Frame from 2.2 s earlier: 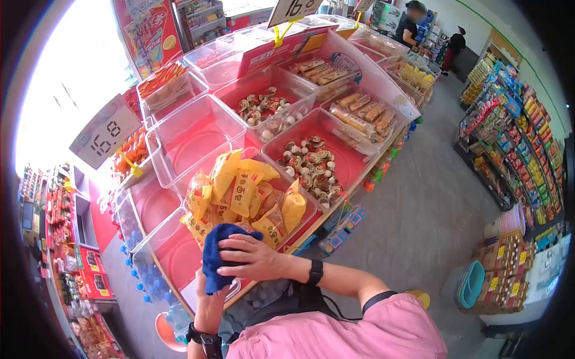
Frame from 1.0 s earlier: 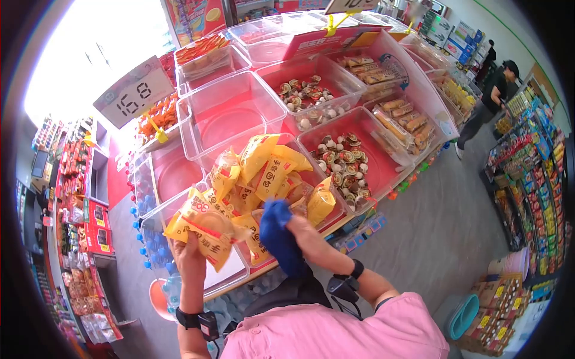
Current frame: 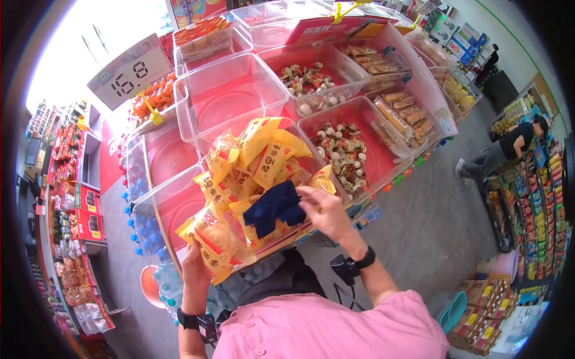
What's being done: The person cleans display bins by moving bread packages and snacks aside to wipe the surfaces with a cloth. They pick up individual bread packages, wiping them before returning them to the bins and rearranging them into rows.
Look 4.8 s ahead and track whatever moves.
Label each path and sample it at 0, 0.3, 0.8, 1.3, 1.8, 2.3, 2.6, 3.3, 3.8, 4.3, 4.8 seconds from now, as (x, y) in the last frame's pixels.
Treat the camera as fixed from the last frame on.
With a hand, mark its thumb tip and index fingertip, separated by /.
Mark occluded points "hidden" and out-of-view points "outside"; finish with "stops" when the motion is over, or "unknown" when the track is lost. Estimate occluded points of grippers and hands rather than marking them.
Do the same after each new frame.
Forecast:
yellow bread package: (213, 241) (211, 246) (223, 231) (222, 238) (232, 246) (211, 307) (200, 322) (161, 217) (163, 216) (170, 215) (170, 215)
yellow bread package: (222, 156) (222, 156) (222, 156) (222, 156) (222, 156) (222, 156) (222, 156) (222, 156) (222, 156) (222, 156) (190, 171)
left hand: (189, 240)/(200, 225) (185, 238)/(203, 228) (199, 223)/(214, 216) (195, 233)/(207, 223) (213, 249)/(217, 236) (214, 321)/(195, 294) (187, 321)/(178, 293) (188, 291)/(189, 286) (186, 289)/(188, 286) (185, 289)/(188, 285) (184, 292)/(180, 273)
right hand: (305, 203)/(304, 185) (349, 168)/(350, 157) (332, 161)/(323, 147) (343, 175)/(329, 167) (286, 235)/(269, 204) (216, 316)/(181, 293) (210, 327)/(186, 310) (163, 226)/(163, 205) (172, 228)/(162, 206) (163, 229)/(153, 216) (192, 215)/(170, 195)

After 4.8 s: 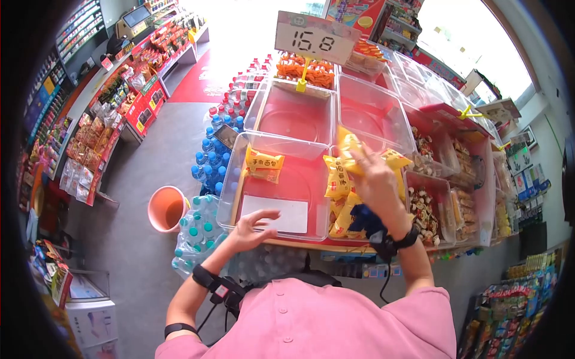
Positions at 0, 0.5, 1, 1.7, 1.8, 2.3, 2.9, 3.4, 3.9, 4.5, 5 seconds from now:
yellow bread package: (350, 149) (284, 218) (270, 225) (259, 213) (257, 218) (271, 225) (283, 254) (277, 264) (290, 218) (246, 174) (251, 170)
yellow bread package: (395, 160) (375, 166) (292, 229) (282, 226) (292, 219) (283, 253) (286, 279) (285, 288) (298, 234) (247, 187) (249, 186)
left hand: (276, 231)/(277, 214) (278, 216)/(282, 209) (267, 222)/(287, 216) (262, 238)/(266, 210) (265, 239)/(263, 211) (266, 240)/(273, 224) (274, 283)/(283, 253) (278, 291)/(283, 272) (261, 234)/(252, 219) (261, 238)/(253, 228) (260, 236)/(253, 228)
right hand: (349, 178)/(348, 154) (385, 171)/(380, 154) (307, 264)/(290, 257) (296, 242)/(289, 218) (311, 234)/(297, 211) (299, 246)/(286, 231) (292, 283)/(266, 237) (303, 302)/(269, 242) (304, 248)/(284, 197) (255, 199)/(243, 161) (252, 206)/(252, 165)

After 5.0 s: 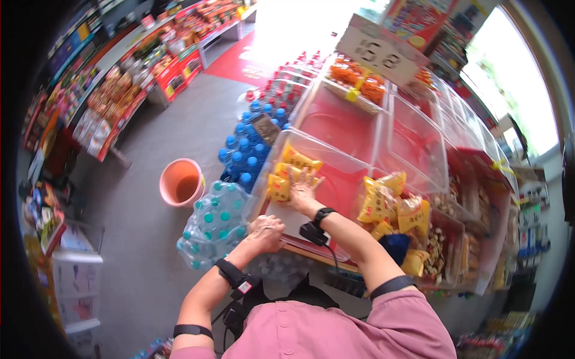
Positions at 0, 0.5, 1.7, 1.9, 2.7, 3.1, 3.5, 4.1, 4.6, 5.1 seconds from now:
yellow bread package: (373, 200) (377, 202) (324, 230) (329, 226) (240, 239) (232, 249) (261, 233) (275, 221) (284, 223) (287, 224)
yellow bread package: (412, 215) (412, 215) (411, 217) (410, 213) (318, 201) (277, 206) (279, 205) (283, 203) (290, 207) (290, 205)
left hand: (284, 243)/(277, 233) (287, 243)/(278, 235) (318, 228)/(320, 214) (316, 229)/(321, 215) (213, 238)/(230, 224) (205, 250)/(224, 237) (240, 234)/(253, 223) (263, 239)/(257, 223) (301, 230)/(293, 195) (308, 233)/(303, 198)
right hand: (279, 208)/(289, 166) (366, 197)/(367, 181) (422, 220)/(427, 210) (427, 216)/(429, 215) (321, 209)/(330, 193) (281, 218)/(284, 193) (274, 239)/(274, 216) (286, 234)/(285, 207) (313, 244)/(311, 231) (405, 230)/(407, 226)

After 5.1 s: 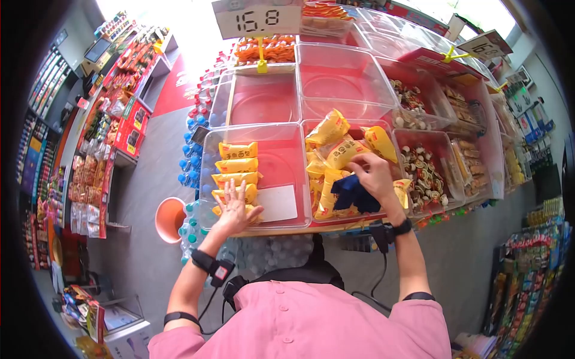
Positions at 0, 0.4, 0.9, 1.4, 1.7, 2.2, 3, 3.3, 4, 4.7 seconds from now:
yellow bread package: (346, 153) (329, 153) (283, 200) (276, 145) (273, 152) stops
yellow bread package: (327, 128) (327, 128) (327, 128) (327, 128) (327, 128) (319, 133) (279, 189) (283, 205) (272, 169) (263, 172)
yellow bread package: hidden hidden (337, 154) (337, 154) (337, 154) (337, 154) (337, 154) (337, 154) (337, 154) (298, 174)
left hand: (261, 213)/(243, 183) (276, 211)/(262, 187) (280, 214)/(274, 197) (249, 209)/(234, 189) (249, 210)/(234, 190) (249, 208)/(234, 189) (265, 196)/(269, 186) (267, 215)/(267, 196) (241, 211)/(232, 195) (256, 192)/(259, 182)
right hand: (351, 167)/(353, 162) (342, 141)/(344, 142) (284, 207)/(277, 170) (269, 159)/(274, 135) (260, 169)/(260, 144) (325, 125)/(318, 123) (299, 224)/(294, 213) (287, 215)/(281, 187) (275, 178)/(269, 157) (322, 176)/(296, 166)

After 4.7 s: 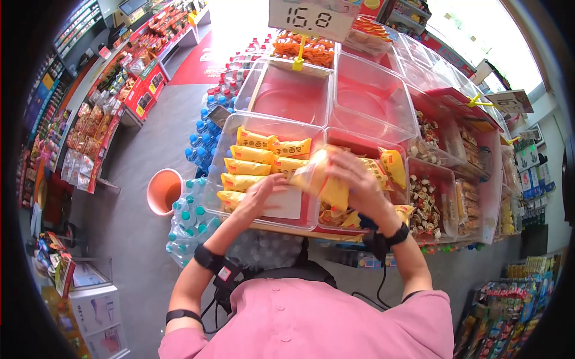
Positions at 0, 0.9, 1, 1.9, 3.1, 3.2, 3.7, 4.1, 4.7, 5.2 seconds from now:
dark blue cloth: hidden (333, 196) (279, 204) (305, 207) (367, 262) (363, 264) (353, 244) (378, 190) (371, 198) (371, 198)
yellow bread package: (323, 178) (286, 189) (285, 190) (278, 195) (316, 205) (311, 206) (304, 204) (307, 188) (327, 212) (324, 219)
left hand: (276, 185)/(278, 176) (288, 212)/(279, 185) (293, 219)/(281, 191) (285, 207)/(288, 191) (283, 198)/(290, 186) (279, 196)/(286, 186) (283, 207)/(284, 192) (295, 201)/(290, 182) (290, 214)/(288, 213) (291, 222)/(290, 226)
right hand: (344, 185)/(326, 169) (337, 216)/(346, 201) (284, 227)/(279, 207) (295, 208)/(306, 190) (361, 221)/(338, 195) (351, 227)/(330, 194) (325, 220)/(320, 205) (365, 196)/(374, 182) (353, 221)/(345, 202) (361, 219)/(343, 204)

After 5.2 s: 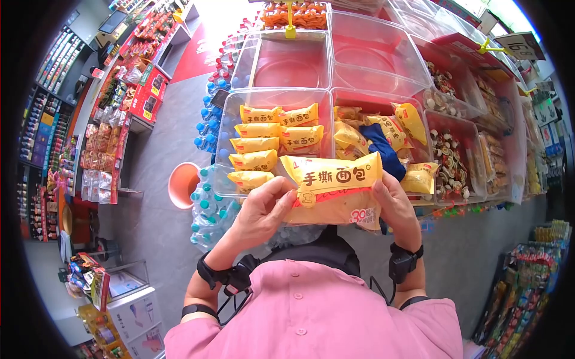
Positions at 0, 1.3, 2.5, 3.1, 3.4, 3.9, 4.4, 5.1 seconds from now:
yellow bread package: (332, 187) (333, 194) (329, 226) (318, 240) (317, 254) (324, 265) (325, 273) (328, 269)
left hand: (294, 195)/(295, 199) (283, 201)/(285, 205) (284, 206)/(286, 212) (272, 218)/(274, 227) (267, 229)/(268, 244) (268, 247)/(275, 265) (272, 264)/(278, 284) (272, 258)/(276, 281)
right hand: (375, 182)/(354, 168) (361, 215)/(356, 180) (367, 247)/(382, 257) (358, 268)/(360, 276) (354, 276)/(352, 289) (355, 282)/(356, 294) (353, 276)/(350, 299) (354, 273)/(350, 296)

